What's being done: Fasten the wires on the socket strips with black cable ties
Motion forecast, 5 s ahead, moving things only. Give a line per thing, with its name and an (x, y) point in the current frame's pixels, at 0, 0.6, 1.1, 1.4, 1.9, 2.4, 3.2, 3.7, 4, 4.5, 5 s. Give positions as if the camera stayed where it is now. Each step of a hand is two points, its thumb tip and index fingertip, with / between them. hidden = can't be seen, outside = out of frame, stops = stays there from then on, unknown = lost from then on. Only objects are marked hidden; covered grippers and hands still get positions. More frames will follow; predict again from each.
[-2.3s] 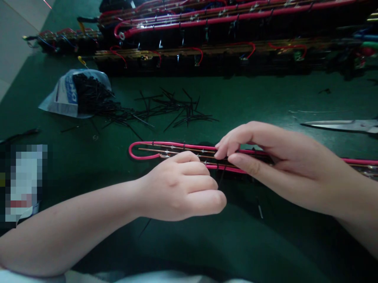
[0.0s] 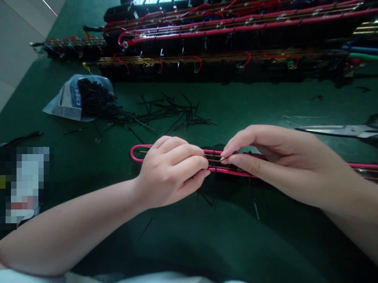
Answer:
black cable tie: (223, 160) (220, 162) (221, 169) (221, 173) (226, 168) (231, 148) (232, 144) (229, 150) (229, 149) stops
left hand: (206, 165)/(203, 168) (195, 165)/(202, 147) (205, 176)/(217, 166) (199, 175)/(211, 156) (203, 172)/(211, 155) (205, 169)/(212, 159) (215, 179)/(211, 157) (213, 174)/(210, 157) stops
right hand: (226, 157)/(223, 159) (224, 155)/(223, 159) (224, 165)/(224, 174) (221, 164)/(223, 169) (228, 149)/(230, 156) (237, 138)/(240, 140) (236, 133)/(235, 138) (228, 145)/(227, 150) (228, 143)/(226, 152) stops

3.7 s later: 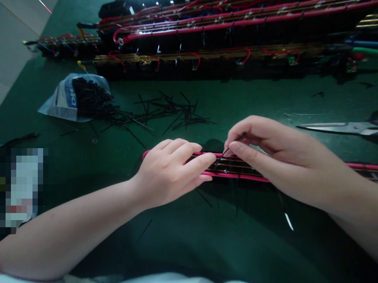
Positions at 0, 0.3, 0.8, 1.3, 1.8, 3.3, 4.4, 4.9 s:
left hand: (212, 174)/(210, 157) (211, 174)/(210, 157) (211, 174)/(211, 157) (210, 173)/(211, 156) (207, 172)/(211, 156) (206, 171)/(211, 157) (208, 173)/(219, 170) (208, 177)/(222, 164)
right hand: (227, 145)/(227, 150) (228, 142)/(226, 151) (229, 140)/(226, 152) (228, 142)/(224, 152) (224, 145)/(223, 156) (222, 151)/(224, 158) (224, 149)/(220, 155) (230, 142)/(223, 154)

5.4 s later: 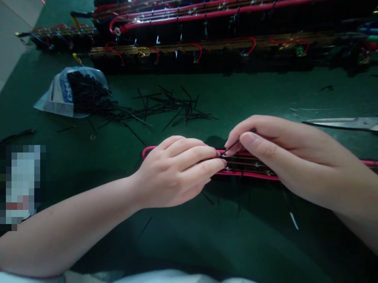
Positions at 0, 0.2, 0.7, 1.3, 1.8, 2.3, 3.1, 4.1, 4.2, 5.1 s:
right hand: (232, 136)/(227, 152) (232, 137)/(228, 153) (230, 140)/(226, 154) (228, 143)/(226, 155) (229, 145)/(226, 157) stops

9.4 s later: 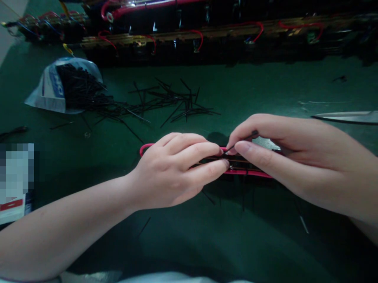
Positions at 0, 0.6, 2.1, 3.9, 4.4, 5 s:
left hand: (206, 168)/(225, 162) (206, 169)/(224, 163) (205, 169)/(226, 164) (208, 169)/(226, 168) (208, 166)/(223, 162) (211, 164)/(214, 156)

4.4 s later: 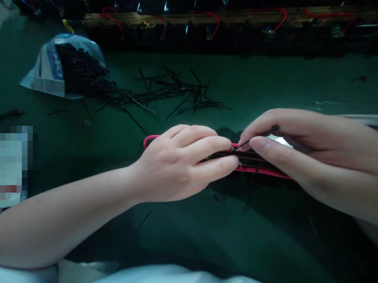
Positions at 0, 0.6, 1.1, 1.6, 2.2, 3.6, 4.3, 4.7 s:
black socket strip with red wire: (274, 166) (273, 163) (275, 162) (277, 162) (284, 163) (284, 164) (287, 169) (288, 166)
black cable tie: (254, 139) (252, 140) (253, 138) (253, 129) (267, 118) (266, 136) (264, 142) (242, 149)
left hand: (216, 162)/(233, 159) (220, 161)/(223, 152) (221, 162)/(229, 151) (216, 159)/(226, 139) (212, 159)/(214, 149) (220, 169)/(215, 157) (228, 177)/(213, 163) (225, 166)/(222, 163)
right hand: (245, 141)/(242, 151) (249, 141)/(244, 153) (250, 141)/(244, 151) (257, 128)/(242, 137) (281, 111)/(266, 116) (262, 125)/(264, 132) (267, 130)/(277, 136) (245, 149)/(250, 159)

